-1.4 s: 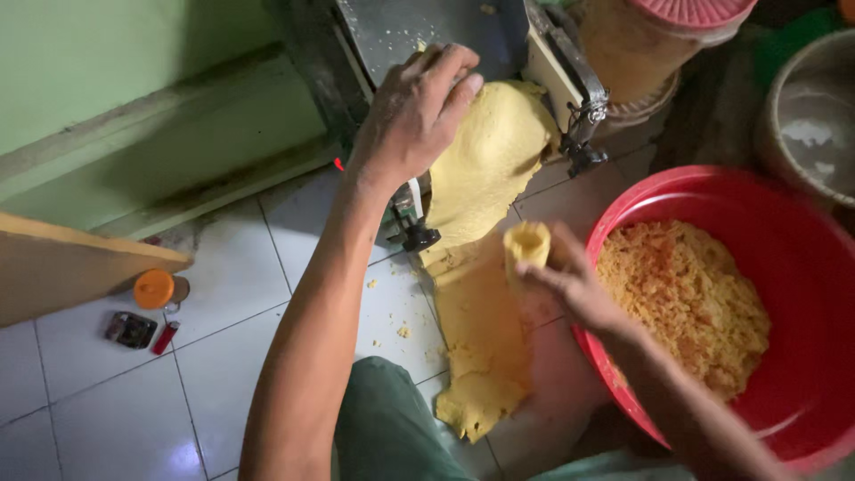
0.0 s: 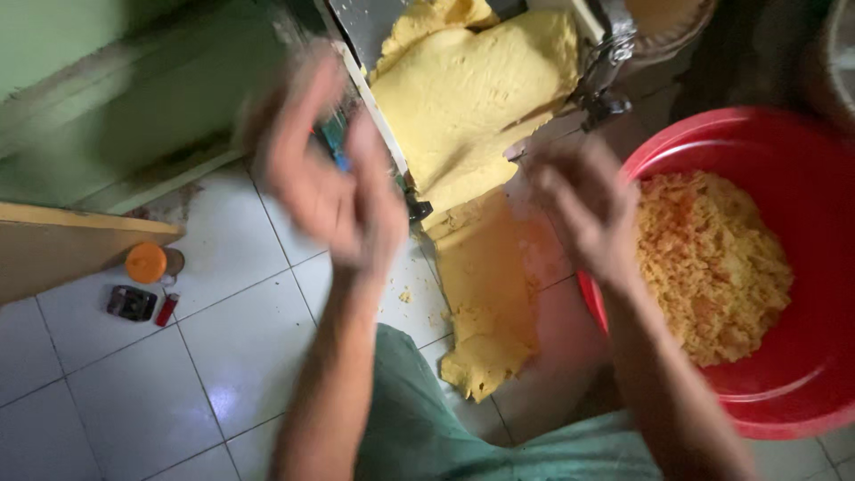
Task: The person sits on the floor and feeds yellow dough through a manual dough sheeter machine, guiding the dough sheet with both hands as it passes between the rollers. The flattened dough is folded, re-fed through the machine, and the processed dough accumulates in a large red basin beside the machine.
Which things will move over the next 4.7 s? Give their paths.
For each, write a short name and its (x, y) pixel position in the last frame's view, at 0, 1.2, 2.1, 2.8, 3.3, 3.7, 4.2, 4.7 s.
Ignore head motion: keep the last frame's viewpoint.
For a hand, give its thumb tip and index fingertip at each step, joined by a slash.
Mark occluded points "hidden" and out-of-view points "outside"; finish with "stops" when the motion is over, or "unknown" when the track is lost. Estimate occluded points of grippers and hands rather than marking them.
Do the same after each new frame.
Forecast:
long yellow dough sheet: (486, 301) (482, 295) (496, 323) (481, 289) (475, 316) (477, 312) (503, 299) (496, 308)
left hand: (363, 132)/(324, 109) (435, 226)/(419, 211) (480, 338)/(471, 296) (458, 300)/(451, 286) (445, 317)/(430, 297) (440, 297)/(427, 283) (448, 316)/(430, 311) (478, 342)/(461, 330)
right hand: (548, 187)/(545, 164) (472, 185)/(480, 159) (520, 323)/(522, 302) (522, 296)/(517, 275) (499, 336)/(497, 302) (479, 348)/(459, 316) (511, 264)/(498, 253) (505, 302)/(486, 282)

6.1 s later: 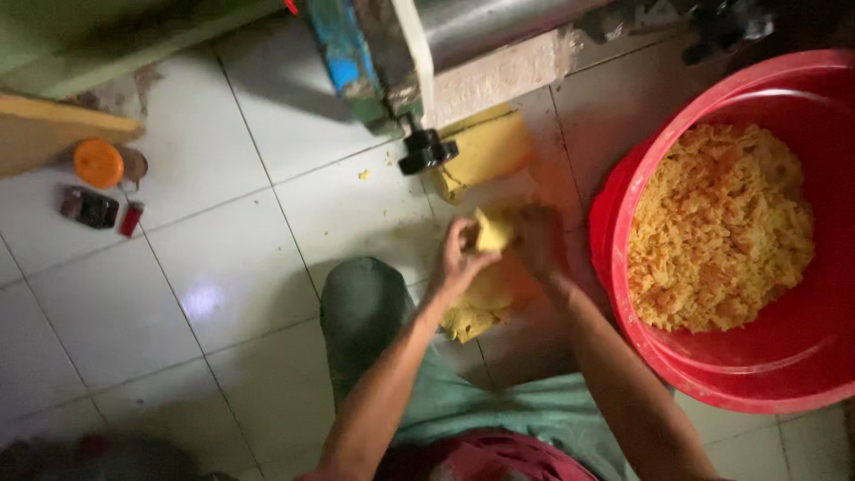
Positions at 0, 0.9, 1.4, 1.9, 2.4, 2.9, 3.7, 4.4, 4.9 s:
long yellow dough sheet: (492, 254) (481, 256) (488, 248) (495, 228) (496, 227) (562, 199) (509, 167) (518, 169) (516, 175)
short yellow dough sheet: (484, 152) (477, 150) (485, 173) (491, 173) (485, 174) hidden hidden hidden hidden
left hand: (499, 252)/(477, 221) (509, 287)/(508, 273) (502, 259)/(501, 241) (503, 266)/(483, 232) (493, 248)/(487, 238) (529, 147)/(579, 66) outside outside outside
right hand: (501, 229)/(501, 219) (494, 158)/(489, 142) (501, 247)/(503, 242) (520, 252)/(508, 247) (528, 239)/(518, 211) (664, 69)/outside outside outside outside

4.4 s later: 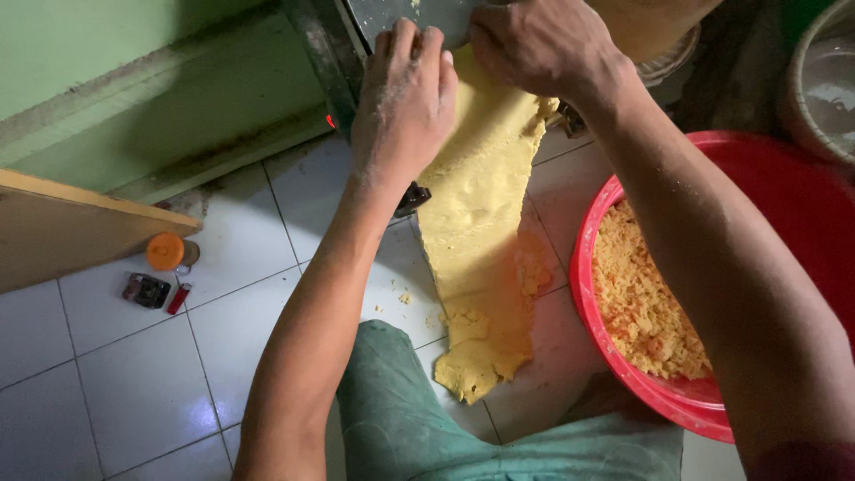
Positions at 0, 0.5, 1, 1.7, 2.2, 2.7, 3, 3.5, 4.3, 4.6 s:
long yellow dough sheet: (481, 220) (478, 221) (480, 217) (462, 206) (472, 212) (483, 179) (484, 186) (483, 168) (485, 146) (476, 135)
left hand: (447, 57)/(435, 52) (407, 23)/(418, 8) (417, 260)/(395, 244) (473, 309)/(476, 295) (478, 313)/(484, 303) (495, 289)/(496, 275) (489, 288)/(493, 276) (477, 270)/(480, 266) (469, 244)/(472, 245) (468, 233)/(470, 236)
right hand: (474, 32)/(492, 37) (473, 34)/(489, 39) (541, 3)/outside (513, 314)/(533, 293) (510, 309)/(499, 309) (524, 291)/(521, 278) (522, 280)/(517, 270) (512, 261)/(506, 254) (518, 228)/(532, 206) (526, 23)/(514, 13)

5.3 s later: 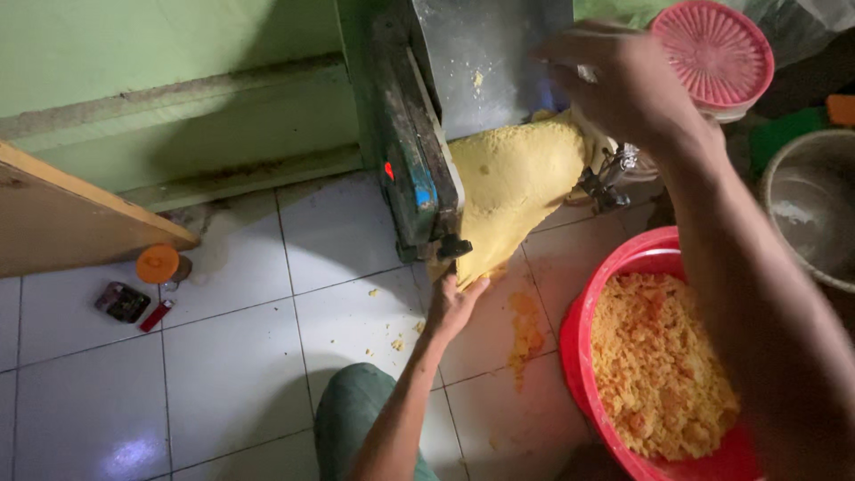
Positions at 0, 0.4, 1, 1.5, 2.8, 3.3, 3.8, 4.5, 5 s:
long yellow dough sheet: (508, 190) (498, 200) (498, 204) (484, 201) (465, 275) stops
yellow dough scraps: (525, 331) (525, 331) (525, 331) (525, 331) (465, 370) (463, 366) (466, 365) (465, 358) (478, 356)
left hand: (485, 279)/(477, 267) (484, 296)/(485, 284) (506, 312)/(505, 294) (466, 300)/(453, 285) (439, 355)/(425, 326) (307, 381)/(304, 368) outside (379, 433)/(367, 407) (384, 311)/(349, 284)
right hand: (554, 86)/(542, 75) (544, 272)/(543, 260) (518, 312)/(513, 298) (483, 416)/(491, 397) (472, 390)/(489, 351) (548, 437)/(576, 428) (478, 377)/(522, 379) (453, 388)/(475, 362) (370, 431)/(373, 385)

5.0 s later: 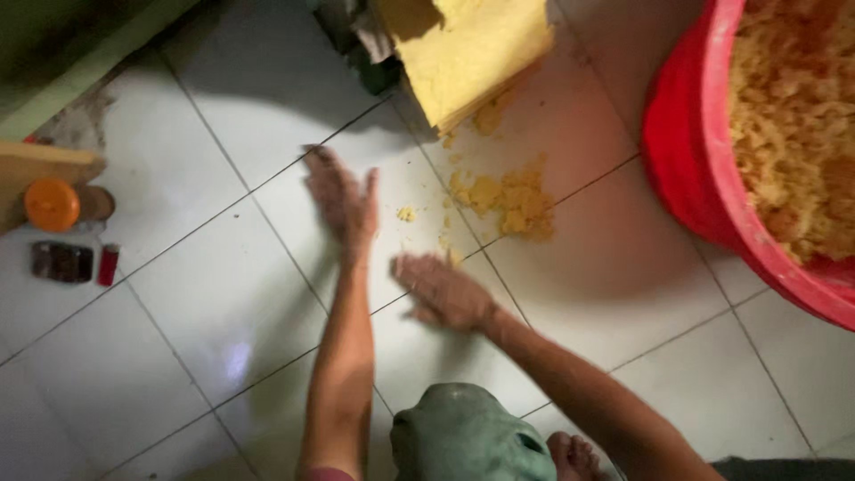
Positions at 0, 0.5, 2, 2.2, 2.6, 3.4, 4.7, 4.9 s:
long yellow dough sheet: (468, 53) (468, 53) outside outside outside outside (471, 15) (474, 13)
yellow dough scraps: (508, 200) (508, 200) (548, 122) hidden hidden hidden hidden hidden
left hand: (380, 171)/(321, 149) (418, 215)/(374, 180) (477, 105)/(455, 92) outside outside outside (467, 69)/(437, 58) (486, 92)/(448, 72)
right hand: (405, 319)/(394, 266) (523, 277)/(567, 216) (558, 142)/(538, 130) outside outside outside (518, 25)/outside (528, 99)/(537, 13)

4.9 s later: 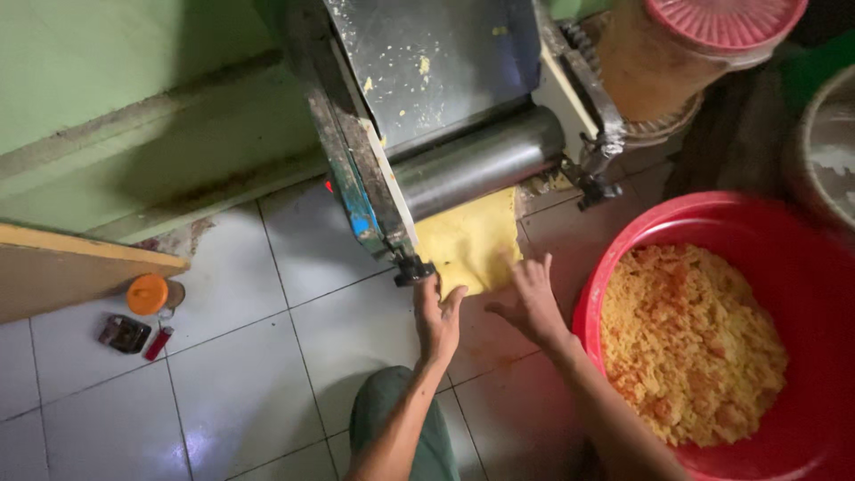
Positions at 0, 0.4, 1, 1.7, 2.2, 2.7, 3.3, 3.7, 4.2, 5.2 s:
long yellow dough sheet: (470, 243) (488, 253) (482, 196) (482, 199) (492, 215) (470, 198) (470, 198) (470, 198) (450, 188) (471, 221)
left hand: (470, 291)/(449, 274) (481, 291)/(480, 280) (434, 133)/(434, 116) (450, 118)/(433, 141) (491, 167)/(446, 109) (495, 133)/(452, 67) (370, 316)/(356, 300) (466, 354)/(425, 336) (452, 288)/(433, 274) (452, 341)/(440, 324)
right hand: (496, 299)/(506, 254) (529, 287)/(522, 273) (497, 130)/(494, 88) (500, 105)/(501, 95) (485, 112)/(513, 112) (534, 123)/(545, 117) (516, 383)/(530, 373) (492, 363)/(525, 340) (499, 271)/(514, 246) (523, 420)/(533, 387)

